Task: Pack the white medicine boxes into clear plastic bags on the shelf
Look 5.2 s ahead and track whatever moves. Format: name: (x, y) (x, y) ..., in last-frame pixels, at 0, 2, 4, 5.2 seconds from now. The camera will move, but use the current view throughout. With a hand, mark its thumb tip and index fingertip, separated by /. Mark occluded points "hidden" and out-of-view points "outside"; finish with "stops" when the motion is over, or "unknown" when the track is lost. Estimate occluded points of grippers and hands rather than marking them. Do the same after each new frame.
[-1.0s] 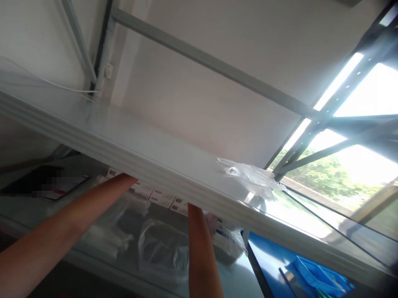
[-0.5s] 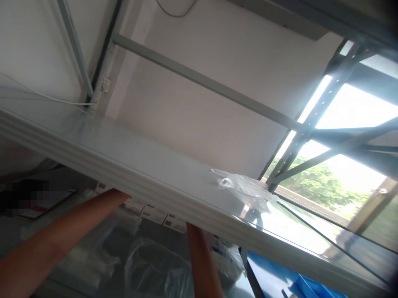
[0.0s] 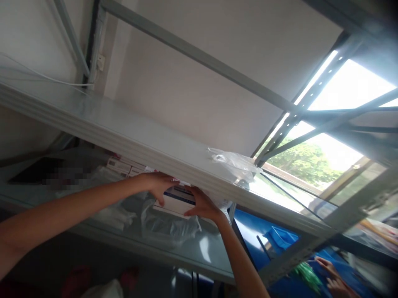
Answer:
clear plastic bag: (169, 227) (169, 218) (165, 218) (166, 218)
stack of white medicine boxes: (177, 199) (166, 221) stops

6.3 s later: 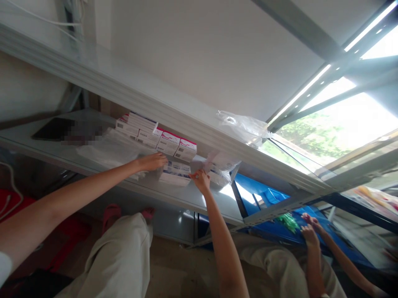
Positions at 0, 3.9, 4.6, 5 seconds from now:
clear plastic bag: (177, 174) (221, 169) stops
clear plastic bag: hidden (121, 156) (136, 160) (147, 165)
right hand: (190, 175)/(192, 178) (105, 207)/(78, 203) (154, 173)/(151, 182) (159, 167)/(153, 170)

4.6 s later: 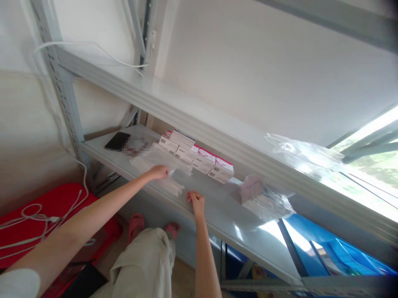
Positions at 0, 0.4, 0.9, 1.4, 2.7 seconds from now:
clear plastic bag: (174, 175) (186, 183) (217, 196) hidden (215, 216)
left hand: (167, 176)/(166, 178) (184, 176)/(184, 179) (205, 192)/(204, 195) (208, 191)/(211, 176) (214, 185)/(215, 188)
right hand: (191, 192)/(188, 201) (196, 187)/(189, 188) (218, 202)/(215, 202) unknown

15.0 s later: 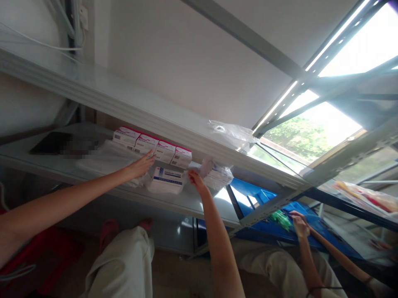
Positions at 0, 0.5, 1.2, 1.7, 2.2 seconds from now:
left hand: (145, 170)/(147, 173) (147, 166)/(150, 168) (149, 163)/(153, 164) (154, 164)/(157, 167) (149, 175)/(149, 179)
right hand: (187, 174)/(186, 176) (184, 173)/(185, 176) (189, 173)/(189, 174) (185, 173)/(186, 174) (187, 185)/(188, 187)

